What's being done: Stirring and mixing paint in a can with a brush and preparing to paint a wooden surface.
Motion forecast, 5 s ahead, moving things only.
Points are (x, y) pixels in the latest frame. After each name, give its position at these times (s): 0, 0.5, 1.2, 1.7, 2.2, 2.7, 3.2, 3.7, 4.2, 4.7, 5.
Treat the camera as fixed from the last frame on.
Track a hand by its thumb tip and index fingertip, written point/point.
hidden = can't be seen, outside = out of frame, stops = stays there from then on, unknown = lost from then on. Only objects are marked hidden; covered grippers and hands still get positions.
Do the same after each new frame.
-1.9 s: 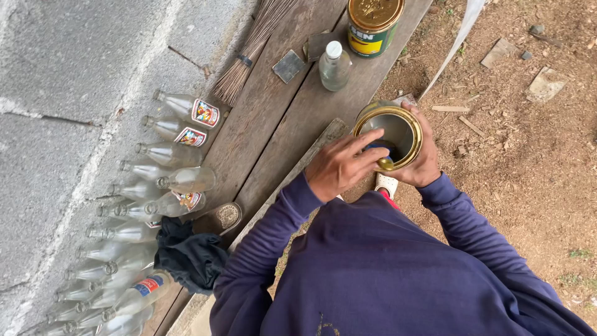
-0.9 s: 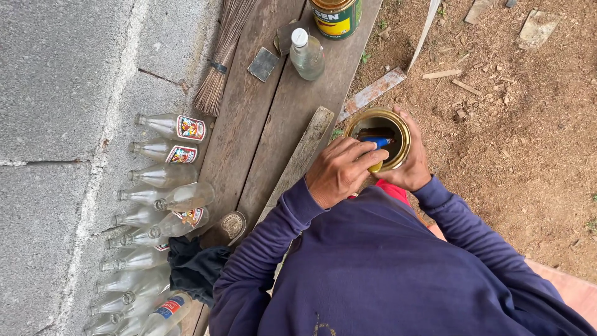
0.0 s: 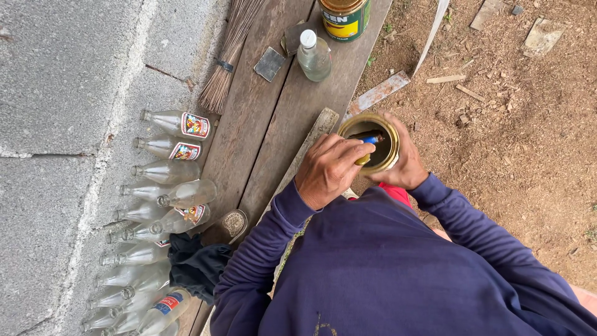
green and yellow paint can with dark varnish: (368, 144) (368, 135) (366, 140) (358, 137) (353, 133) (355, 139) (359, 140) (372, 141) (381, 159) (388, 152) (396, 156)
blue paintbrush with yellow tip: (368, 143) (368, 139) (368, 151) (369, 150) (351, 160) (346, 146) (363, 144) (374, 151) (384, 166) (393, 155) (398, 159)
left hand: (360, 163)/(371, 146) (364, 160)/(375, 141) (364, 154)/(371, 141) (366, 161)/(374, 147) (351, 178)/(363, 166) (338, 168)/(352, 149) (356, 161)/(366, 146) (369, 164)/(380, 151) (380, 172)/(391, 159) (395, 179)/(404, 163) (389, 179)/(404, 170)
right hand: (366, 177)/(388, 115) (365, 167)/(390, 104) (367, 177)/(378, 119) (359, 176)/(370, 121) (354, 173)/(372, 124) (350, 175)/(371, 118) (352, 175)/(378, 117) (362, 175)/(393, 117) (374, 189)/(402, 129) (379, 166)/(420, 131) (380, 181)/(424, 135)

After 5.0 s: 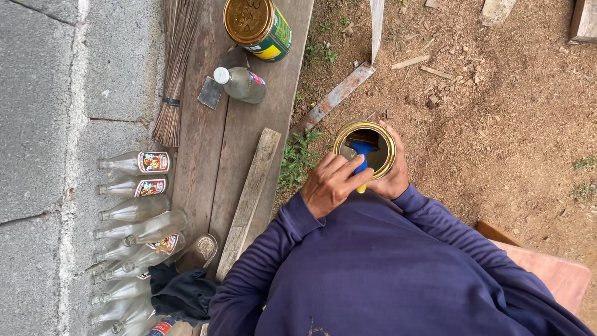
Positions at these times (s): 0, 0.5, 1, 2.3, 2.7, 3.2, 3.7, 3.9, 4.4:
green and yellow paint can with dark varnish: (365, 151) (368, 152) (382, 155) (396, 166) (394, 170) (392, 173) (388, 174) (386, 175) (392, 177)
blue paintbrush with yellow tip: (361, 156) (366, 155) (381, 162) (397, 176) (394, 162) (391, 179) (395, 183) (392, 176) (398, 173)
left hand: (355, 177)/(367, 167) (361, 179)/(374, 166) (373, 186)/(386, 170) (384, 181)/(398, 171) (383, 175)/(396, 165) (380, 191)/(395, 182) (380, 189)/(399, 180) (385, 184)/(398, 174) (386, 184)/(404, 176)
right hand: (353, 177)/(388, 127) (354, 182)/(392, 133) (364, 184)/(410, 136) (382, 199)/(419, 150) (380, 201)/(423, 151) (378, 200)/(421, 154) (373, 198)/(418, 158) (370, 202)/(412, 161) (370, 201)/(421, 162)

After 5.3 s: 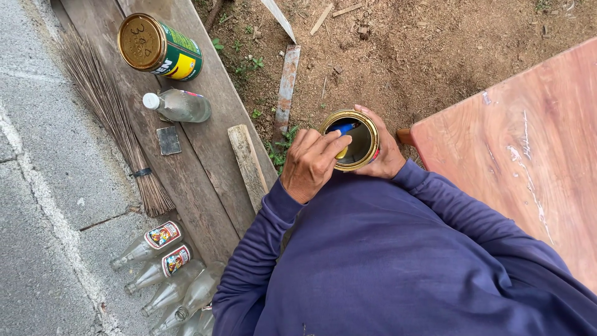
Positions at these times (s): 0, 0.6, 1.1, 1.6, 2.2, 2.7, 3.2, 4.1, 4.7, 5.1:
green and yellow paint can with dark varnish: (350, 141) (347, 143) (349, 133) (351, 138) (352, 140) (356, 133) (354, 121) (344, 122) (334, 114) (335, 121)
blue paintbrush with yellow tip: (343, 133) (347, 143) (352, 146) (341, 128) (348, 137) (360, 144) (350, 126) (341, 134) (334, 150) (325, 135)
left hand: (336, 152)/(346, 136) (346, 155)/(352, 139) (346, 164)/(355, 146) (338, 144)/(341, 128) (342, 155)/(354, 141) (351, 157)/(356, 141) (346, 148)/(357, 133) (334, 163)/(348, 145) (328, 176)/(339, 159) (324, 157)/(329, 140)
right hand: (350, 172)/(363, 110) (349, 174)/(359, 114) (348, 163)/(366, 102) (350, 169)/(366, 108) (354, 173)/(365, 109) (356, 164)/(372, 103) (352, 157)/(372, 95) (333, 154)/(374, 94) (338, 149)/(351, 108) (337, 156)/(352, 87)

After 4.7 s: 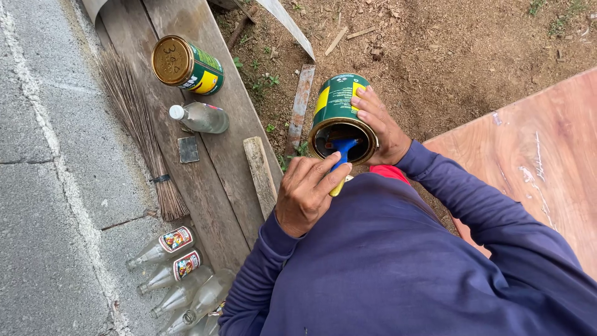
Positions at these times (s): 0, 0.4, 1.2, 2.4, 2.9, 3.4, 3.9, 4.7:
green and yellow paint can with dark varnish: (343, 119) (345, 127) (323, 140) (206, 205) (194, 194) stops
blue paintbrush with yellow tip: (342, 154) (334, 139) (305, 153) (196, 217) (181, 207) stops
green and yellow paint can with amber varnish: (188, 65) (188, 65) (188, 65) (188, 65) (188, 65) (188, 65) (219, 88) (223, 104)
round gold can lid: (172, 60) (172, 60) (172, 60) (172, 60) (197, 87) (196, 82) (192, 86) (181, 102)
left hand: (337, 180)/(348, 163) (333, 161)/(338, 145) (306, 153)/(297, 142) (234, 204)/(173, 221) (218, 233)/(163, 254) (265, 187)/(243, 184) (237, 85)/(201, 120) (239, 99)/(204, 123)
right hand: (347, 155)/(360, 114) (346, 161)/(361, 94) (336, 171)/(328, 109) (225, 100)/(183, 77) (225, 102)/(170, 98) (219, 103)/(180, 104) (191, 101)/(174, 94) (180, 118)/(166, 114)

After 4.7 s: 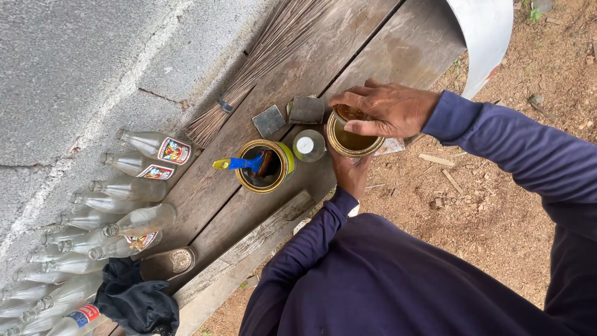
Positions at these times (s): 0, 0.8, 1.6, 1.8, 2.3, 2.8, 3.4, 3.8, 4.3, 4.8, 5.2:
green and yellow paint can with amber varnish: (354, 131) (365, 121) (362, 113) (363, 111) (361, 110) (361, 112) (364, 111) (351, 118) (349, 121) (356, 117) (356, 117)
round gold can lid: (353, 111) (364, 93) (366, 89) (367, 85) (366, 84) (367, 86) (369, 86) (364, 98) (378, 94) (376, 90) (377, 87)
left hand: (375, 148)/(330, 126) (377, 145)/(332, 120) (379, 134)/(330, 114) (379, 133)/(331, 112) (380, 132)/(331, 112) (381, 133)/(332, 113) (386, 130)/(336, 109) (391, 126)/(339, 107) (403, 182)/(380, 150) (387, 203)/(388, 183) (387, 208)/(388, 190)
right hand: (350, 128)/(333, 103) (369, 102)/(354, 85) (367, 92)/(350, 75) (368, 86)/(352, 72) (366, 80)/(349, 70) (366, 85)/(351, 70) (361, 87)/(353, 68) (355, 116)/(352, 77) (366, 116)/(370, 71) (363, 113)/(360, 78) (362, 105)/(361, 75)

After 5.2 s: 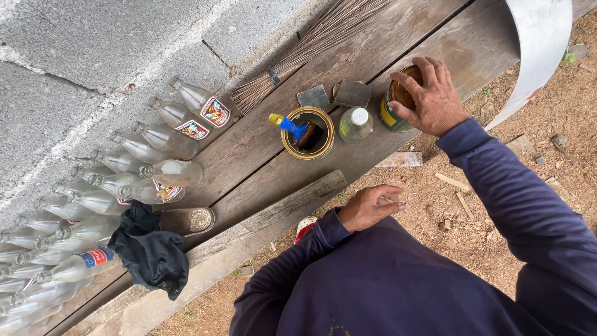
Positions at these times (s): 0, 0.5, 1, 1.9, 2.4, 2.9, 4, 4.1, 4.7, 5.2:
green and yellow paint can with dark varnish: (308, 133) (308, 133) (308, 133) (308, 133) (312, 149) (338, 166) (581, 315) outside outside outside
blue paintbrush with yellow tip: (293, 128) (293, 128) (293, 128) (314, 141) (308, 162) (329, 182) (564, 332) outside outside outside
round gold can lid: (410, 89) (416, 91) (415, 93) (431, 85) stops
left hand: (402, 208)/(402, 192) (399, 211)/(401, 195) (352, 211)/(354, 208) (314, 137)/(307, 128) (305, 164)/(300, 155) (314, 192)/(312, 180) (426, 289)/(455, 289) (437, 300)/(468, 306) outside outside
right hand: (391, 105)/(394, 75) (399, 106)/(397, 71) (398, 106)/(396, 74) (344, 187)/(351, 156) (305, 173)/(338, 119) (321, 184)/(351, 130) (425, 277)/(497, 272) (432, 287)/(507, 285) (440, 330)/outside outside

